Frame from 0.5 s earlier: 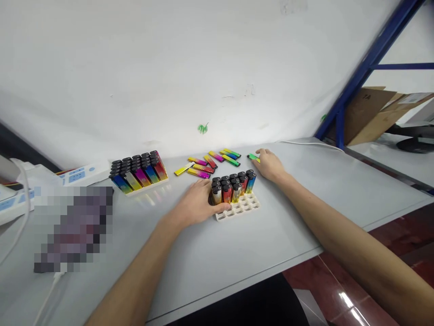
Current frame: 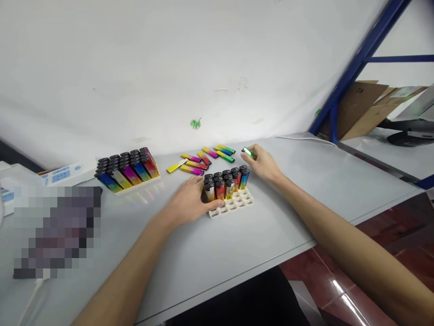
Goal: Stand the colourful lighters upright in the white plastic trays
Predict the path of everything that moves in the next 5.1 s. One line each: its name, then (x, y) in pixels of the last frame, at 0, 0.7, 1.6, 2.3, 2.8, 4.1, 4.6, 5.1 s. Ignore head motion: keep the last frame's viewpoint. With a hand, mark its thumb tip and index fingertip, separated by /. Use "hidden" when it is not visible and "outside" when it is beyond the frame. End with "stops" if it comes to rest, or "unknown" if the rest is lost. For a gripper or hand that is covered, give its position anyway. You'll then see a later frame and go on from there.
green and gold lighter: (249, 153) (249, 157) (250, 156) (249, 176) (241, 183) (232, 179) stops
green and gold lighter: (226, 157) (226, 157) (226, 157) (226, 157) (226, 157) (239, 157) (250, 152) (255, 154)
left hand: (224, 201)/(215, 190) (224, 200)/(214, 191) (224, 200)/(214, 190) (224, 200)/(215, 189) (223, 200)/(214, 189) (224, 200)/(216, 189) (132, 158)/(110, 155) (175, 162)/(167, 159)
right hand: (243, 154)/(246, 154) (247, 147)/(255, 164) (248, 143)/(242, 158) (250, 177)/(251, 167) (240, 186)/(244, 177) (243, 153)/(244, 153) (242, 152)/(243, 149) (252, 142)/(256, 160)

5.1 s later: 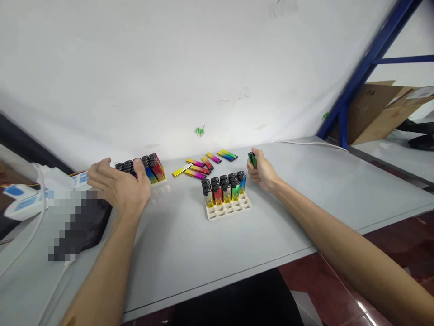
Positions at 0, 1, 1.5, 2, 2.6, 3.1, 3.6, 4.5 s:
white plastic lighter tray: (227, 206) (229, 206) (220, 198) (219, 197) (219, 199) (224, 205) stops
green and gold lighter: (252, 160) (247, 164) (245, 161) (235, 179) (237, 186) stops
green and gold lighter: (231, 154) (231, 154) (231, 154) (231, 154) (231, 154) (233, 161) (244, 164) (246, 164)
left hand: (177, 168)/(172, 165) (222, 202)/(213, 181) (214, 194)/(206, 176) (215, 194)/(204, 182) (214, 196)/(200, 190) (216, 201)/(206, 193) stops
right hand: (251, 148)/(255, 166) (246, 152)/(248, 169) (243, 156)/(244, 163) (234, 183)/(239, 177) (238, 159)/(237, 161) (233, 170)/(231, 161) (246, 169)/(248, 165) (242, 154)/(241, 163)

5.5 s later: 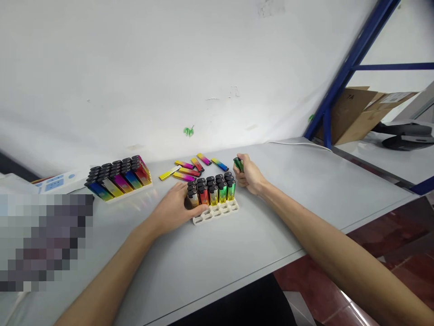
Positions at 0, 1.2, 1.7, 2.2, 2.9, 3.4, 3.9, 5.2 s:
green and gold lighter: (239, 166) (200, 199) (193, 210) (192, 206) stops
blue and gold lighter: (220, 164) (220, 164) (220, 164) (220, 164) (222, 165) (230, 168) (236, 165) (240, 165)
right hand: (237, 155)/(241, 169) (207, 199)/(206, 189) (198, 213)/(193, 204) (201, 208)/(193, 199) (228, 169)/(232, 168) (228, 161)/(227, 168) (232, 157)/(229, 162) (237, 154)/(241, 171)

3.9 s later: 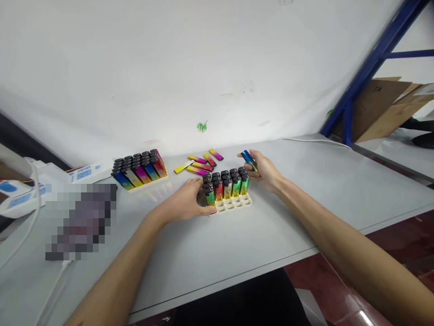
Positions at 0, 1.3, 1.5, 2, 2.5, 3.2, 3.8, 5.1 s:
blue and gold lighter: (250, 160) (253, 160) (252, 160) (252, 155) (219, 194) stops
magenta and gold lighter: (216, 154) (216, 154) (216, 154) (216, 154) (216, 154) (216, 154) (234, 158) (247, 161)
right hand: (246, 152)/(242, 157) (251, 149)/(255, 165) (252, 147)/(250, 163) (254, 148)/(255, 150) (220, 201)/(219, 194) (227, 162)/(222, 158) (238, 160)/(241, 159) (246, 151)/(248, 163)

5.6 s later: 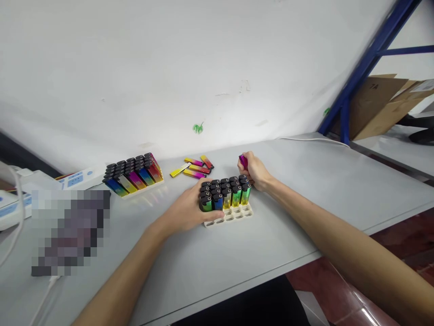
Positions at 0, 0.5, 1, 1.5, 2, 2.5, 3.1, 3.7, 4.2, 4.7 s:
magenta and gold lighter: (243, 162) (244, 156) (237, 184) (224, 199) stops
red and gold lighter: (207, 163) (207, 163) (207, 163) (207, 163) (207, 163) (207, 163) (229, 167) (244, 157) (243, 157) (247, 161)
left hand: (224, 213)/(217, 185) (224, 212)/(216, 184) (217, 205)/(207, 175) (221, 213)/(211, 181) (219, 217)/(210, 186) (216, 221)/(212, 189) stops
right hand: (241, 153)/(244, 166) (240, 146)/(237, 156) (240, 175)/(246, 165) (223, 202)/(225, 194) (227, 204)/(229, 196) (235, 155)/(228, 158) (233, 172)/(233, 167) (237, 154)/(239, 158) (236, 154)/(239, 159) (245, 151)/(249, 164)

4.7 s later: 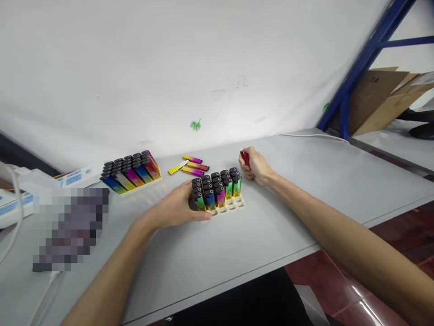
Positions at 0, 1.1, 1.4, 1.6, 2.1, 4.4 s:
red and gold lighter: (245, 158) (241, 159) (244, 156) (250, 162) (230, 194) (231, 193)
left hand: (212, 216)/(209, 188) (213, 216)/(209, 189) (213, 216)/(209, 188) (213, 216)/(209, 189) (213, 215)/(210, 189) (194, 190)/(207, 184)
right hand: (242, 148)/(246, 161) (240, 146)/(235, 158) (239, 147)/(244, 156) (245, 148)/(245, 150) (228, 192)/(232, 184) (232, 177)/(225, 178)

